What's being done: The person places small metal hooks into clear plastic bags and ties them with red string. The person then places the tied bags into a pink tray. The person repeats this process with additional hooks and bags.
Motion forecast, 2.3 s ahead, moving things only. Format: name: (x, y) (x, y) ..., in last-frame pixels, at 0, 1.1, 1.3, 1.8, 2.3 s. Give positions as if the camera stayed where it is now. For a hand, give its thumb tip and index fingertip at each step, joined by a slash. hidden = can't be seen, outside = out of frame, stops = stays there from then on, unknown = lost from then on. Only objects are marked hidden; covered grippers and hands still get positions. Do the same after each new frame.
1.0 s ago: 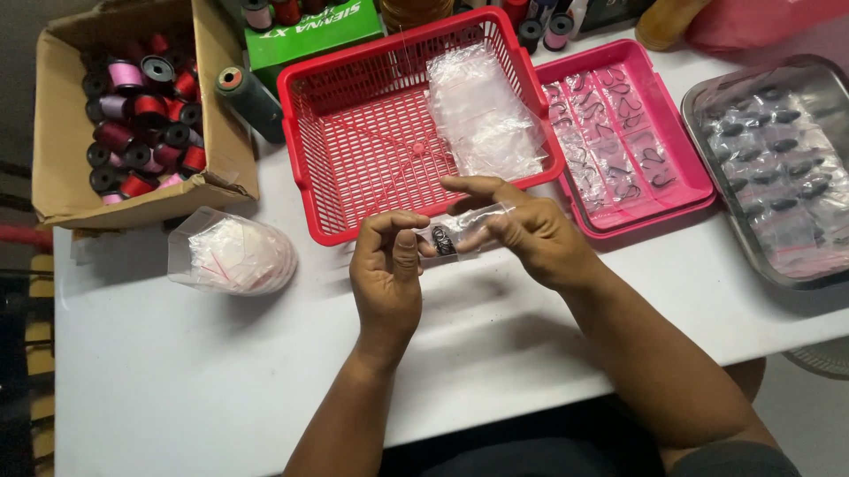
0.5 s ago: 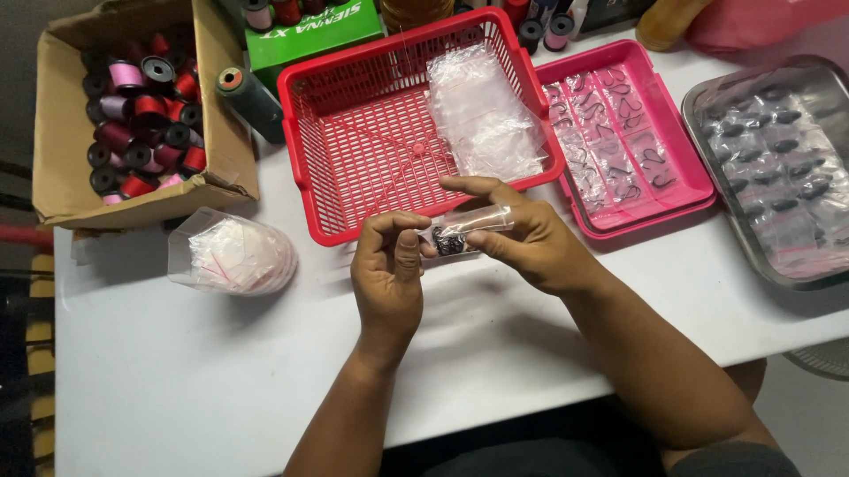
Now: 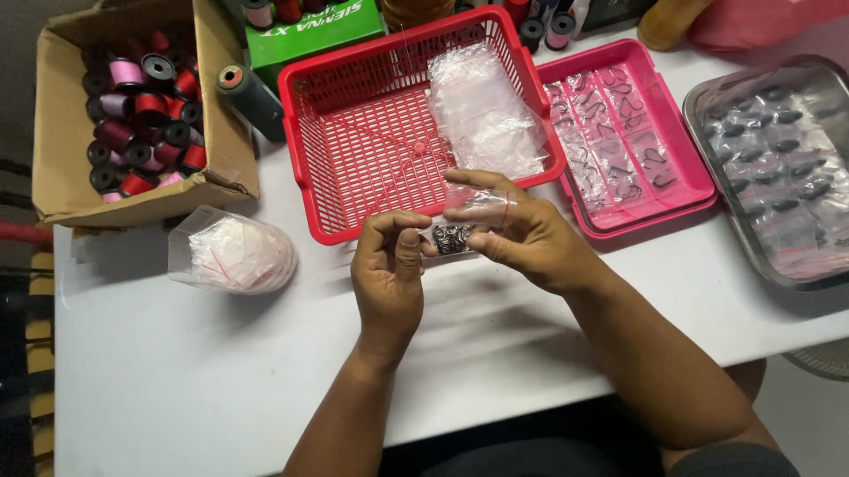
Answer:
small clear zip bag: (480, 207) (468, 221) (468, 218) (466, 229) hidden
left hand: (407, 227)/(416, 224) (412, 228)/(419, 226) (416, 230)/(420, 227) (438, 235)/(433, 237) (484, 262)/(462, 221)
right hand: (470, 240)/(449, 224) (468, 231)/(451, 238) (463, 239)/(447, 237) (463, 241)/(440, 240) (462, 235)/(446, 281)

